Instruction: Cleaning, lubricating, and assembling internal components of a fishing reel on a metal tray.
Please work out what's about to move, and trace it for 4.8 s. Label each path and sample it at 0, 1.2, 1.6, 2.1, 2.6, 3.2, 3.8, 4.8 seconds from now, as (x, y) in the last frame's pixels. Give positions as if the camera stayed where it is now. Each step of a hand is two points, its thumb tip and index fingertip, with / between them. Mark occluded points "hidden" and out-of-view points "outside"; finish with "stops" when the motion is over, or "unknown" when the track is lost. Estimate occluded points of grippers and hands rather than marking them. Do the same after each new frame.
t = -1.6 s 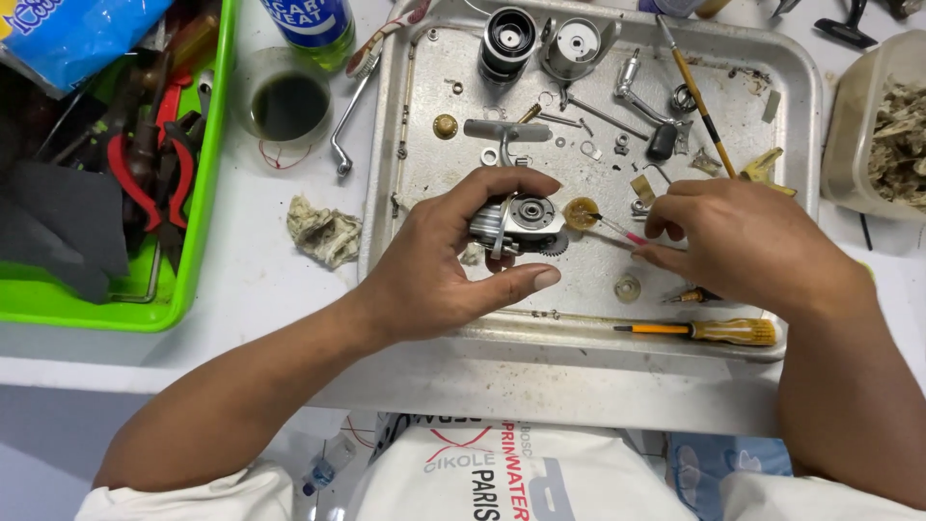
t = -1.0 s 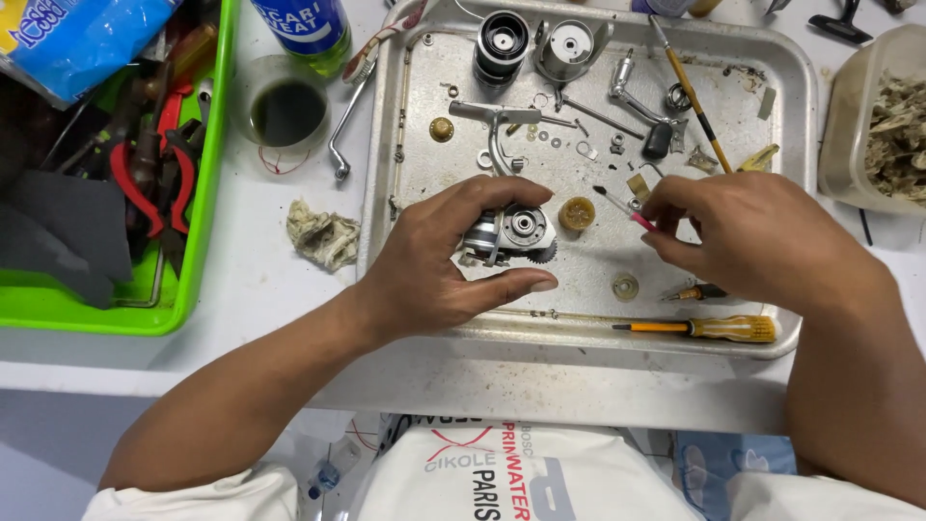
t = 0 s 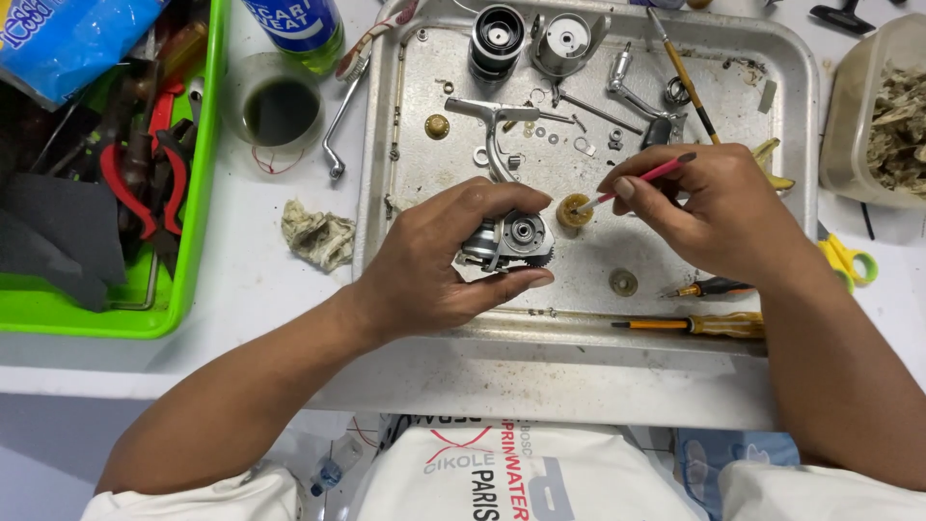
silver fishing reel body: (515, 236) (518, 237) (519, 238) (520, 237) (516, 232) (515, 227) (514, 227) (506, 219)
pink-handled brush: (637, 182) (673, 219) (673, 265) (671, 272) (712, 227) (706, 241) (722, 244) (638, 177)
left hand: (548, 282)/(540, 205) (550, 283)/(544, 210) (550, 282)/(545, 210) (551, 284)/(547, 209) (545, 275)/(544, 203) (537, 271)/(543, 199) (528, 265)/(544, 199) (528, 262)/(533, 196)
right hand: (618, 185)/(608, 189) (664, 215)/(634, 212) (654, 264)/(624, 258) (659, 269)/(623, 272) (711, 228)/(682, 223) (704, 243)/(670, 232) (713, 243)/(681, 234) (627, 176)/(622, 188)

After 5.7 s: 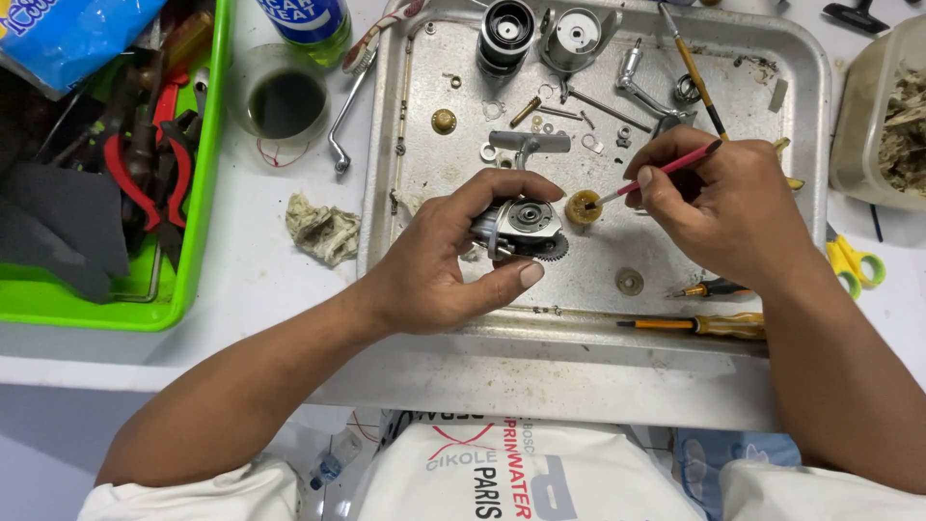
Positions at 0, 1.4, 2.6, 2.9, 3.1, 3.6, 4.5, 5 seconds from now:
pink-handled brush: (654, 175) (643, 183) (715, 245) (736, 242) (717, 244) (716, 245) (726, 244) (723, 284)
right hand: (643, 172)/(637, 176) (635, 185)/(625, 186) (707, 246)/(687, 233) (729, 239)/(701, 228) (711, 238)/(687, 227) (708, 237)/(681, 230) (710, 240)/(686, 226) (714, 285)/(682, 267)

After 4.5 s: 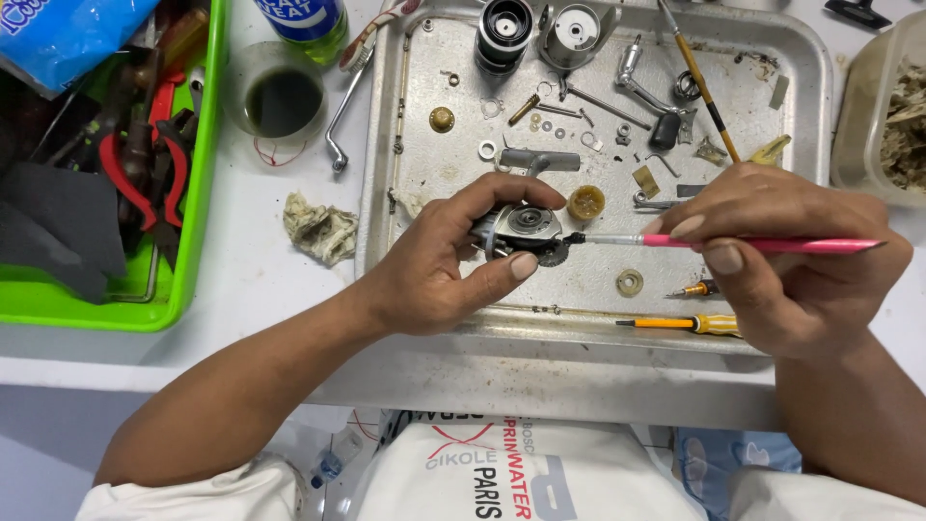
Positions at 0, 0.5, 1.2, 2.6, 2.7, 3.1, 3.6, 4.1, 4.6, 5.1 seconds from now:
pink-handled brush: (726, 243) (723, 284) (720, 281) (701, 319) (700, 319) (720, 277) (699, 301) (732, 276) (702, 291) (715, 295)
left hand: (530, 263)/(556, 204) (531, 264)/(557, 205) (528, 268)/(557, 210) (532, 268)/(559, 211) (531, 265)/(558, 209) (527, 268)/(562, 209) (521, 271)/(560, 209) (521, 278)/(563, 215) stops
right hand: (710, 239)/(686, 225) (714, 285)/(682, 267) (707, 281)/(678, 264) (681, 316)/(663, 292) (677, 319)/(662, 285) (711, 273)/(679, 262) (680, 294)/(662, 275) (714, 265)/(686, 261) (693, 281)/(661, 276) (707, 287)/(670, 281)

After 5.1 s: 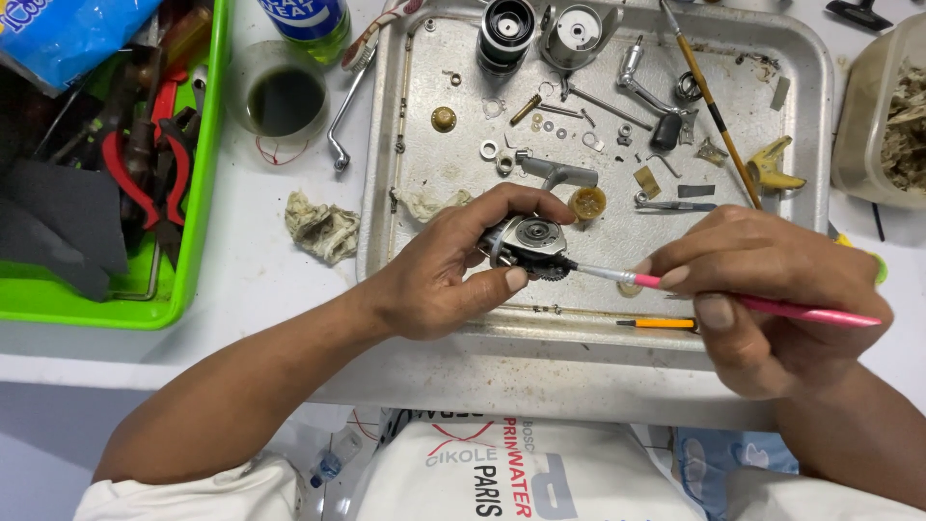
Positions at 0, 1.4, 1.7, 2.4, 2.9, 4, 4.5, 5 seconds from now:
pink-handled brush: (715, 294) (645, 194) (668, 182) (715, 238) (719, 283) (697, 303) (692, 327) (717, 294)
left hand: (520, 276)/(565, 217) (518, 264)/(555, 205) (520, 263)/(556, 206) (527, 259)/(557, 203) (529, 255)/(559, 200) (536, 270)/(562, 210) stops
right hand: (707, 286)/(670, 280) (640, 200)/(617, 202) (656, 183)/(652, 182) (709, 242)/(689, 227) (694, 273)/(672, 261) (674, 286)/(659, 279) (667, 319)/(650, 299) (691, 275)/(680, 270)

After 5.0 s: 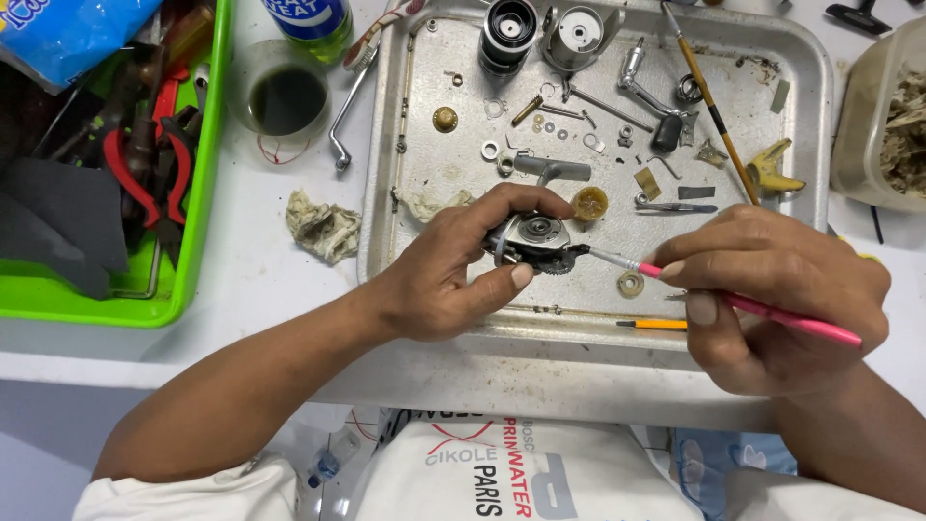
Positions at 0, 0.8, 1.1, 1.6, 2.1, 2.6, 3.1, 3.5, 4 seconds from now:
pink-handled brush: (716, 295) (713, 319) (714, 322) (670, 176) (649, 185) (648, 173) (676, 183) (736, 270) (724, 259)
right hand: (690, 276)/(679, 271) (689, 310)/(669, 294) (698, 315)/(665, 306) (658, 175)/(655, 175) (636, 191)/(634, 193) (624, 175)/(637, 183) (662, 183)/(654, 176) (719, 269)/(694, 256) (698, 253)/(685, 240)

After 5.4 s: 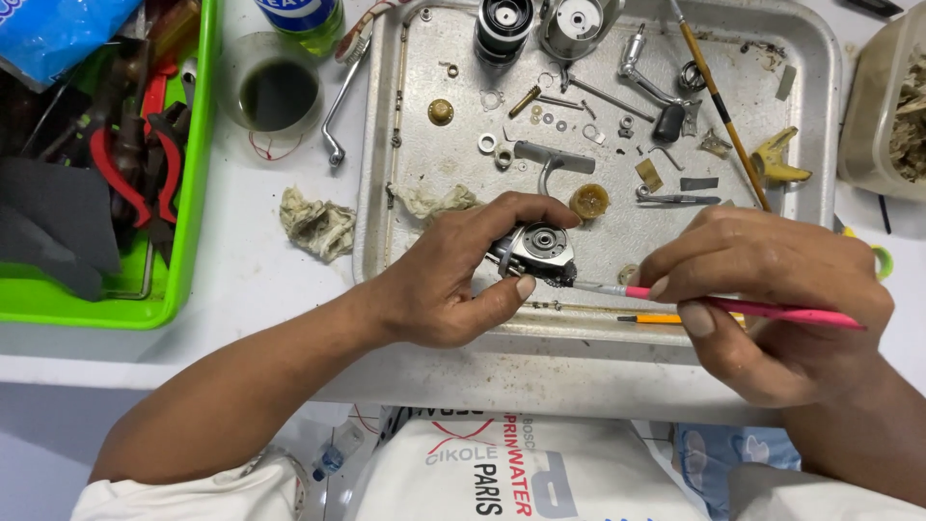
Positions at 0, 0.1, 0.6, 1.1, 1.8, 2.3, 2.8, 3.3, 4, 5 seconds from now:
silver fishing reel body: (537, 247) (536, 247) (536, 247) (532, 243) (529, 244) (531, 244) (532, 244) (531, 244) (532, 249) (519, 255)
pink-handled brush: (709, 302) (711, 288) (721, 294) (723, 263) (726, 303) (755, 299) (743, 279) (727, 297) (757, 265) (686, 359)
left hand: (531, 282)/(569, 217) (532, 282)/(569, 220) (530, 283)/(568, 220) (522, 286)/(564, 220) (547, 302)/(564, 221) (543, 285)/(566, 221) (538, 282)/(568, 224) (536, 279)/(567, 219) (528, 290)/(566, 226) (479, 243)/(552, 246)
right hand: (686, 298)/(662, 294) (689, 279)/(665, 276) (695, 284)/(668, 286) (698, 257)/(683, 250) (697, 293)/(677, 286) (729, 293)/(695, 277) (713, 266)/(694, 259) (700, 291)/(678, 277) (734, 256)/(712, 229) (668, 356)/(639, 339)

